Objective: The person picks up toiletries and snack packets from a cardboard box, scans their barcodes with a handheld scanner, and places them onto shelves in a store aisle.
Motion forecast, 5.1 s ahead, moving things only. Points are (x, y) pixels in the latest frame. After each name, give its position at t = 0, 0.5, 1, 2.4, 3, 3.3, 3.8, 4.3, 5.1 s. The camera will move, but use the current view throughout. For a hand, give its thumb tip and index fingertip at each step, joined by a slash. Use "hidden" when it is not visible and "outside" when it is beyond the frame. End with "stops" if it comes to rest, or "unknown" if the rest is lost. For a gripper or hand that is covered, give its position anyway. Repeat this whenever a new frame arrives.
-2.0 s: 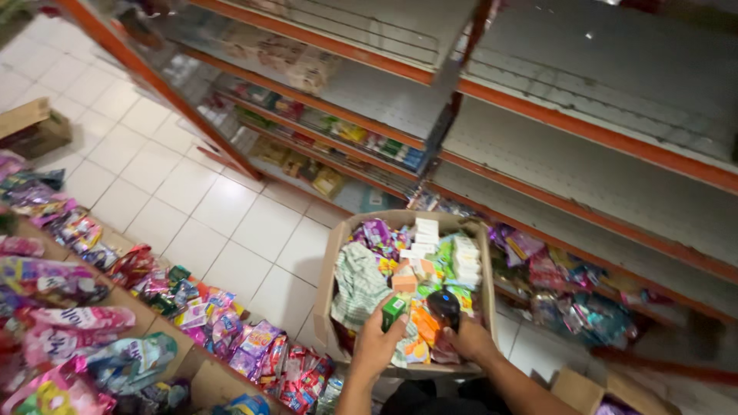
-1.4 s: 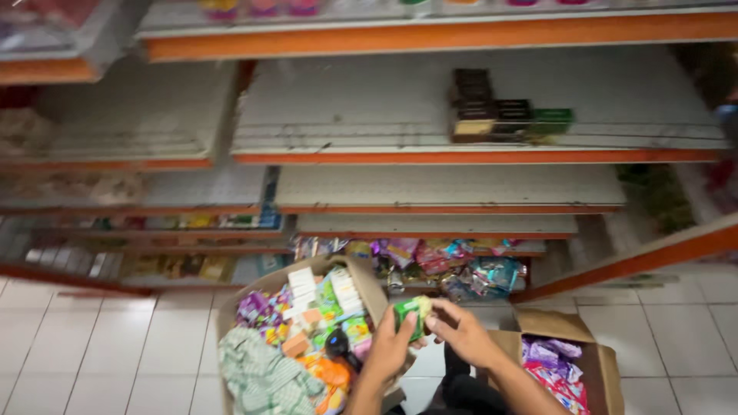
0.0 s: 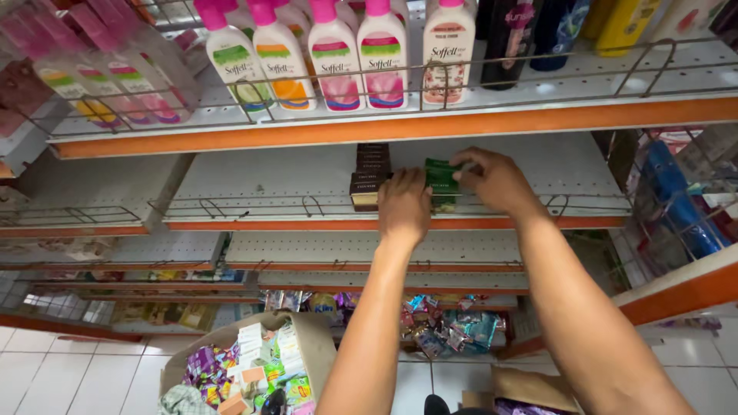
green and white checked cloth: (184, 402) (184, 402) (184, 402) outside outside outside (221, 383) outside (223, 404)
peach and white soap box: (234, 406) (234, 406) (234, 406) (245, 384) (182, 412) (170, 412) outside outside outside
left hand: (428, 187)/(420, 165) (433, 192)/(426, 172) outside (251, 406)/(245, 400) outside/(208, 402) (176, 413)/(198, 388) (206, 408)/(237, 391) outside/(156, 407) outside
right hand: (457, 175)/(454, 160) (462, 179)/(455, 171) (425, 248)/(424, 243) outside outside outside (240, 383)/(241, 368) (224, 412)/(216, 409) (279, 401)/(262, 388)

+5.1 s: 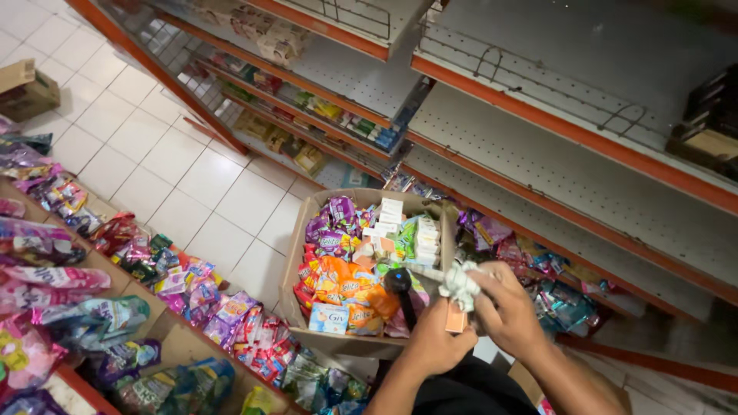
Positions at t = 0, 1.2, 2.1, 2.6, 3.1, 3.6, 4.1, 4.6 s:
black handheld barcode scanner: (398, 282) (398, 282) (398, 282) (398, 282) (403, 281) (396, 303) (395, 290) (391, 277)
green and white checked cloth: (460, 284) (452, 300) (331, 253) (295, 259) stops
peach and white soap box: (455, 316) (404, 292) (244, 290) (259, 292) (318, 277) (345, 266) (355, 263) (319, 245)
left hand: (471, 330)/(462, 313) (394, 281)/(399, 263) (210, 291)/(254, 267) (237, 283)/(272, 271) (300, 258)/(324, 246) (336, 243)/(353, 243) (345, 239)/(358, 231) (320, 263)/(306, 228)
right hand: (475, 300)/(465, 279) (457, 305)/(449, 291) (374, 238)/(378, 212) (359, 303)/(364, 293) (399, 307)/(414, 291) (394, 338)/(395, 320) (395, 321)/(393, 294) (392, 304)/(398, 281)

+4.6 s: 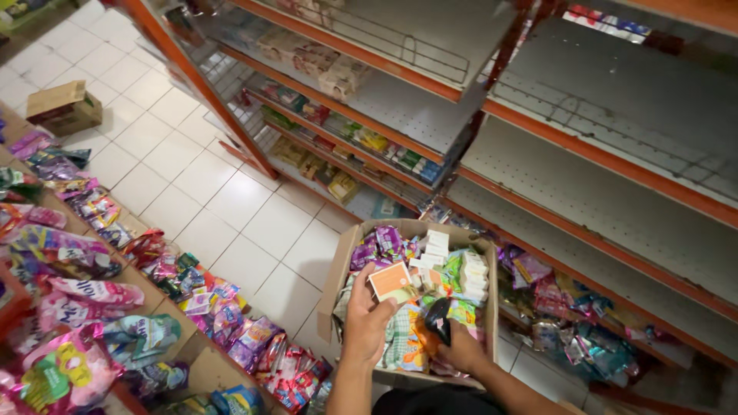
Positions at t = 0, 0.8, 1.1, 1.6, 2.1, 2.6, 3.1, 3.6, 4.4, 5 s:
peach and white soap box: (392, 282) (548, 314) (677, 357) outside outside outside outside outside outside outside
left hand: (395, 301)/(378, 264) (549, 319)/(555, 296) (698, 363)/(696, 339) outside outside outside outside outside outside outside
right hand: (441, 346)/(446, 321) (584, 329)/(585, 308) outside/(734, 358) outside outside outside outside outside outside outside

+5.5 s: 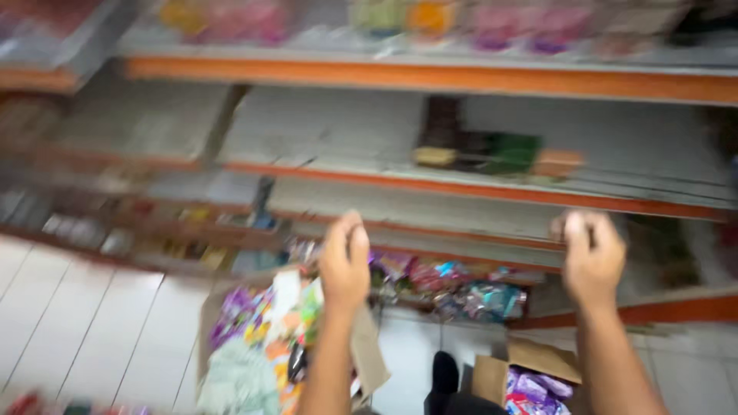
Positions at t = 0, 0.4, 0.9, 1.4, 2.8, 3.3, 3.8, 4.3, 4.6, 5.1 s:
black handheld barcode scanner: (297, 360) (254, 373) (278, 376) (316, 388) hidden hidden (307, 356) (321, 351) (333, 344) (321, 367)
green and white checked cloth: (240, 378) (240, 378) (240, 378) (240, 378) (244, 365) (338, 363) outside (231, 382) stops
peach and white soap box: (285, 320) (285, 320) (285, 320) (285, 314) hidden (270, 369) (250, 406) outside outside (232, 376)
left hand: (358, 235)/(354, 223) outside (267, 383)/(260, 375) (303, 330)/(293, 314) (261, 367)/(262, 361) (289, 363)/(272, 348) (256, 398)/(258, 395) outside/(185, 408) outside/(207, 392) (203, 374)/(235, 342)
right hand: (572, 223)/(563, 230) (345, 386)/(345, 372) (329, 390)/(340, 368) (363, 412)/(376, 402) (262, 372)/(258, 351) (322, 362)/(317, 362) (296, 391)/(292, 385) (315, 373)/(325, 337) (331, 361)/(343, 328) (333, 399)/(325, 370)

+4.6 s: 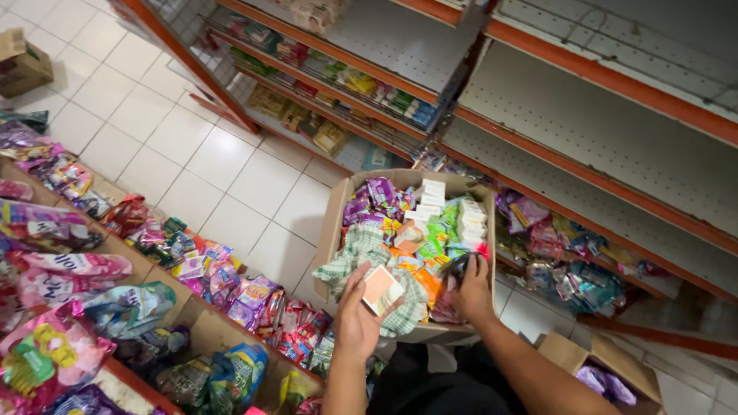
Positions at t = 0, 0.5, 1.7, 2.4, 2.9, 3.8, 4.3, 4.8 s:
black handheld barcode scanner: (459, 267) (492, 290) (435, 261) (447, 271) stops
peach and white soap box: (382, 290) (433, 263) (375, 275) (448, 284) outside outside outside hidden
left hand: (360, 285)/(368, 265) (401, 249)/(424, 229) (376, 252)/(382, 262) (428, 256)/(447, 265) (651, 256)/(652, 269) outside outside (518, 317)/(502, 301)
right hand: (452, 283)/(476, 257) (503, 326)/(491, 293) (439, 288)/(440, 275) (465, 290)/(464, 272) outside outside outside (710, 249)/(704, 239)

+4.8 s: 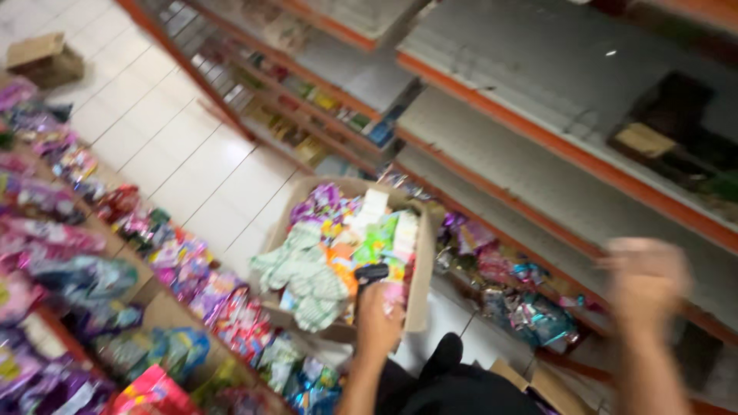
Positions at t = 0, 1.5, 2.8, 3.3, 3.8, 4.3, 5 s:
green and white checked cloth: (302, 274) (420, 331) (300, 260) (298, 270) (253, 268) (285, 246) (287, 255)
peach and white soap box: (344, 244) (349, 228) (287, 229) (311, 265) (285, 262) (235, 268) (245, 260)
left hand: (400, 300)/(391, 285) (351, 241)/(341, 229) (312, 236)/(298, 219) (316, 248)/(324, 223) (275, 253)/(278, 235) (227, 261)/(250, 252) (238, 237)/(271, 241)
right hand: (572, 251)/(567, 241) (463, 378)/(464, 361) (348, 237)/(335, 239) (343, 243)/(337, 231) (301, 246)/(298, 238) (324, 255)/(338, 247) (374, 280)/(391, 264)

